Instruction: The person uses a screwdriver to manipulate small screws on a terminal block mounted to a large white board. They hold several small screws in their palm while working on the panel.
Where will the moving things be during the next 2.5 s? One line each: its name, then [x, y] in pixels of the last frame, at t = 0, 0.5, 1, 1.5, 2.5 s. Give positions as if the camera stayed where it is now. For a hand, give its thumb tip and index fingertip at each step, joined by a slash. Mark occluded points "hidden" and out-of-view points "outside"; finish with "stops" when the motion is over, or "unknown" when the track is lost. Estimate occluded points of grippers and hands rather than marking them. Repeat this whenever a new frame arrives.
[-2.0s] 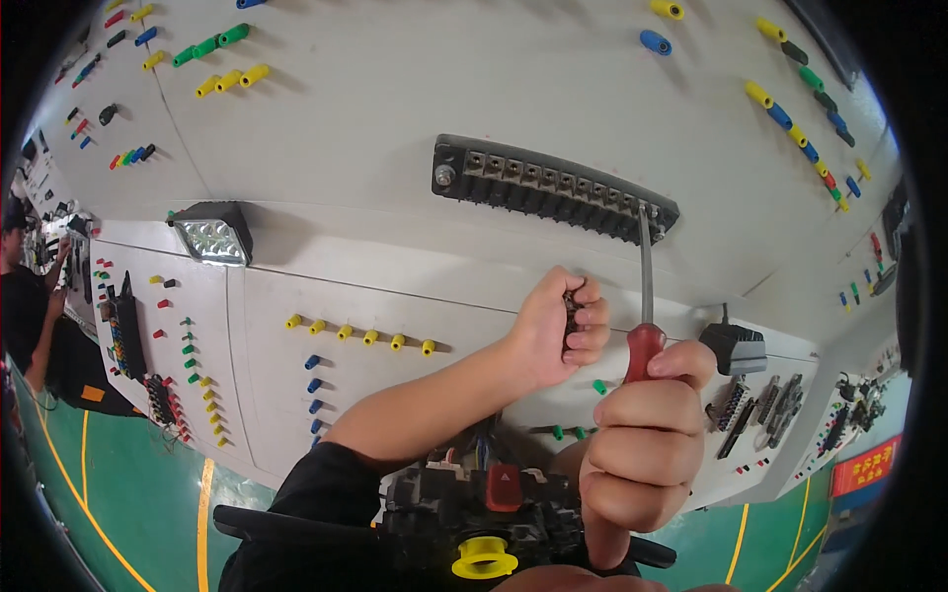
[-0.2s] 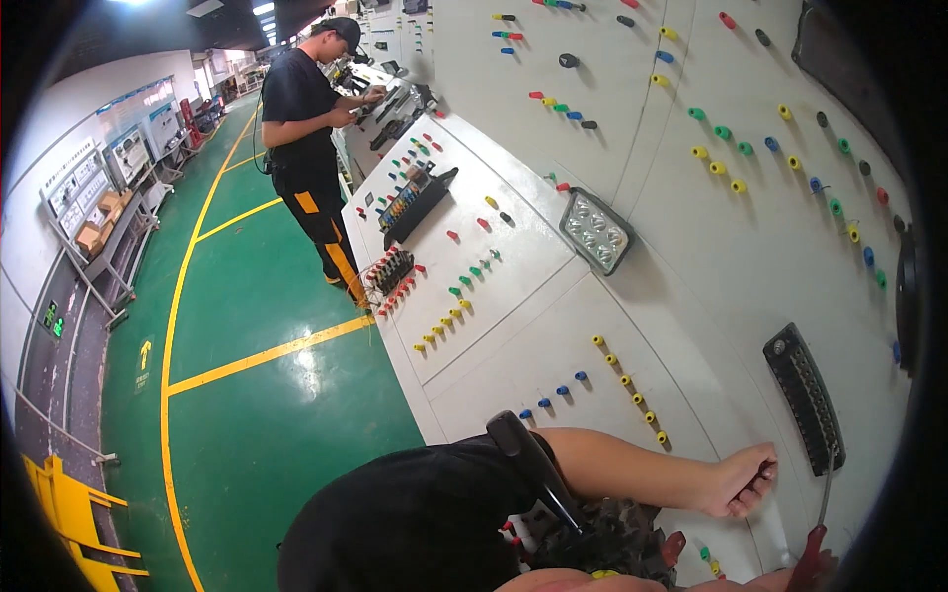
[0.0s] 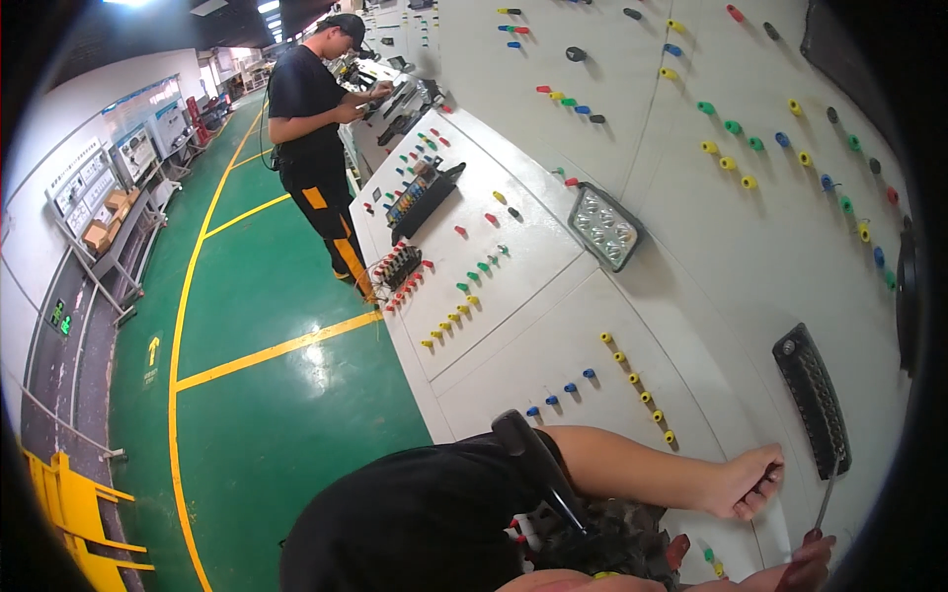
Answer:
red-handled screwdriver: [813, 539] [811, 547] [811, 558] [791, 537] [812, 550]

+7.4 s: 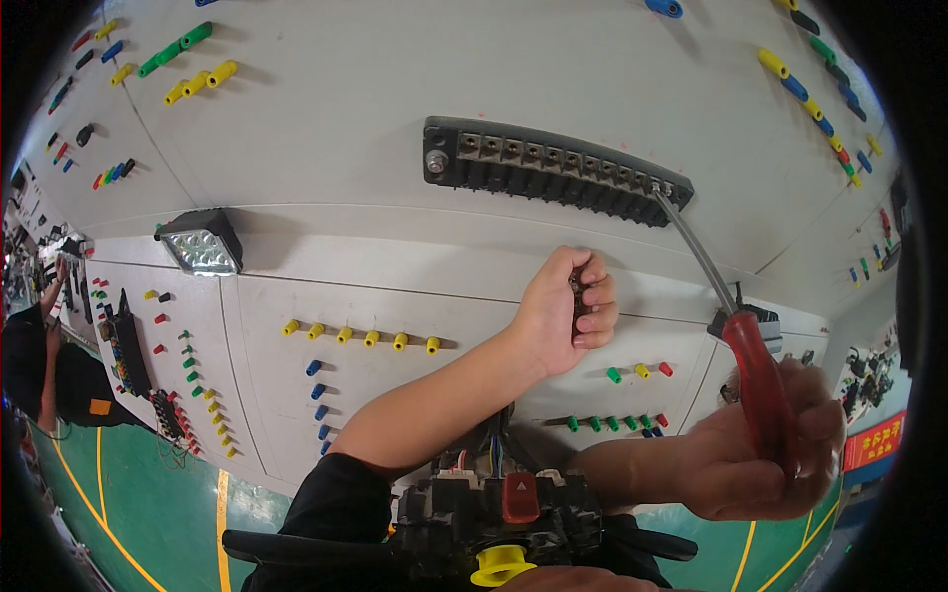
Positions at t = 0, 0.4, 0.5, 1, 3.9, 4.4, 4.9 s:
red-handled screwdriver: [742, 332] [753, 325] [751, 327] [748, 331] [736, 315] [771, 332] [764, 319]
left hand: [590, 253]/[582, 282] [590, 253]/[582, 282] [591, 253]/[583, 283] [599, 259]/[600, 287] [589, 256]/[601, 273] [591, 259]/[605, 277] [591, 261]/[601, 282]
right hand: [777, 514]/[819, 444] [789, 474]/[809, 452] [779, 480]/[772, 463] [775, 485]/[814, 437] [782, 399]/[828, 373] [795, 418]/[851, 399] [805, 391]/[849, 371]

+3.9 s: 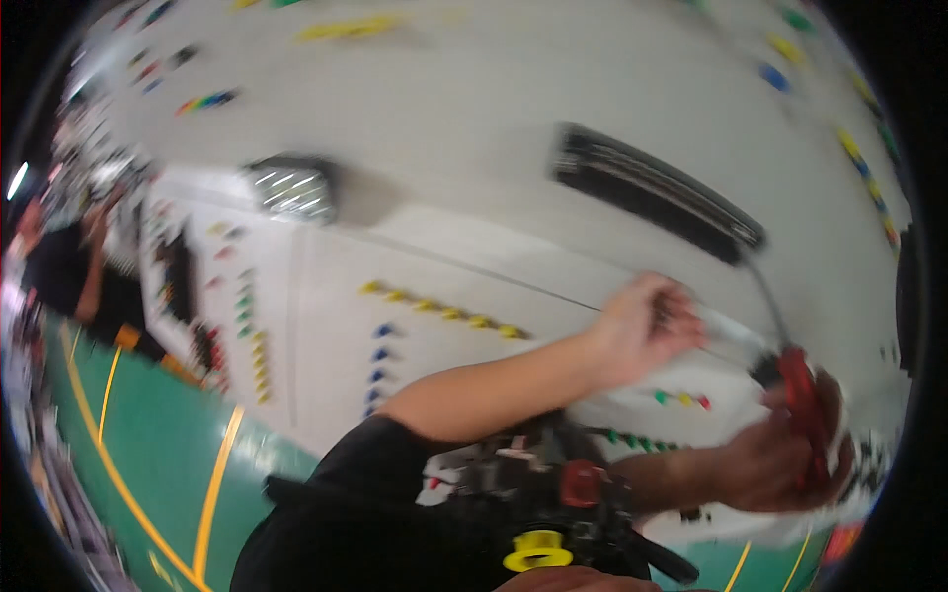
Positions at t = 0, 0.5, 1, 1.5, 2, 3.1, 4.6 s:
red-handled screwdriver: [792, 366] [816, 386] [814, 374] [809, 379] [803, 376] [800, 382] [799, 397]
handful of small screws: [661, 308] [667, 326] [666, 322] stops
right hand: [812, 448]/[852, 435] [819, 467]/[865, 460] [831, 445]/[867, 438] [822, 463]/[864, 449] [809, 458]/[856, 457] [795, 454]/[837, 477] [806, 512]/[834, 463]

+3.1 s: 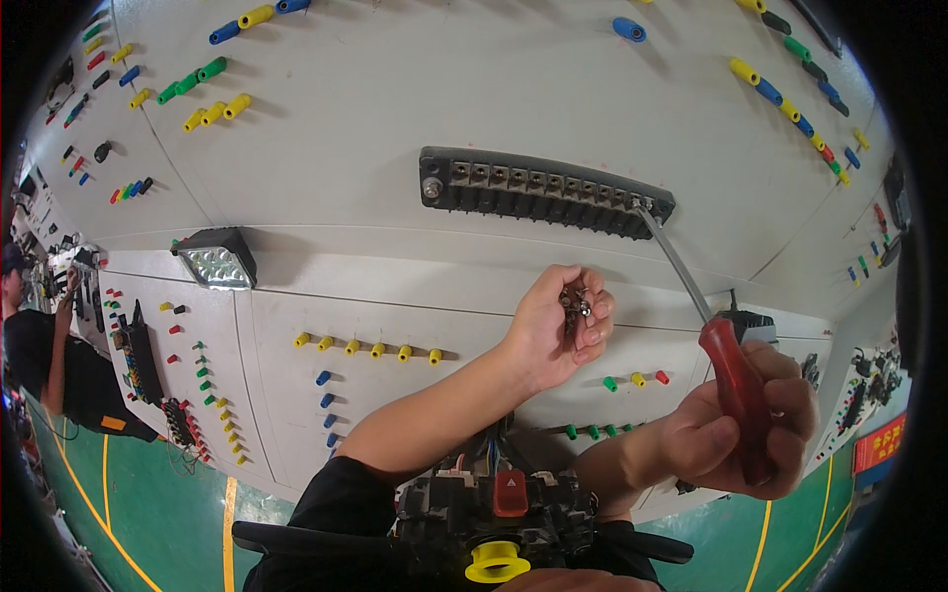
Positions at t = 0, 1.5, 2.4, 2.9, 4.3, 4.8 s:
red-handled screwdriver: [720, 340] [727, 354] [717, 342] [716, 343] [697, 349] [733, 332]
handful of small screws: [575, 306] [572, 304] [572, 305] [572, 306] [573, 305] [613, 285]
right hand: [734, 417]/[798, 428] [770, 472]/[794, 411] [758, 449]/[777, 399] [750, 451]/[775, 400] [702, 453]/[722, 445] [759, 442]/[812, 417]

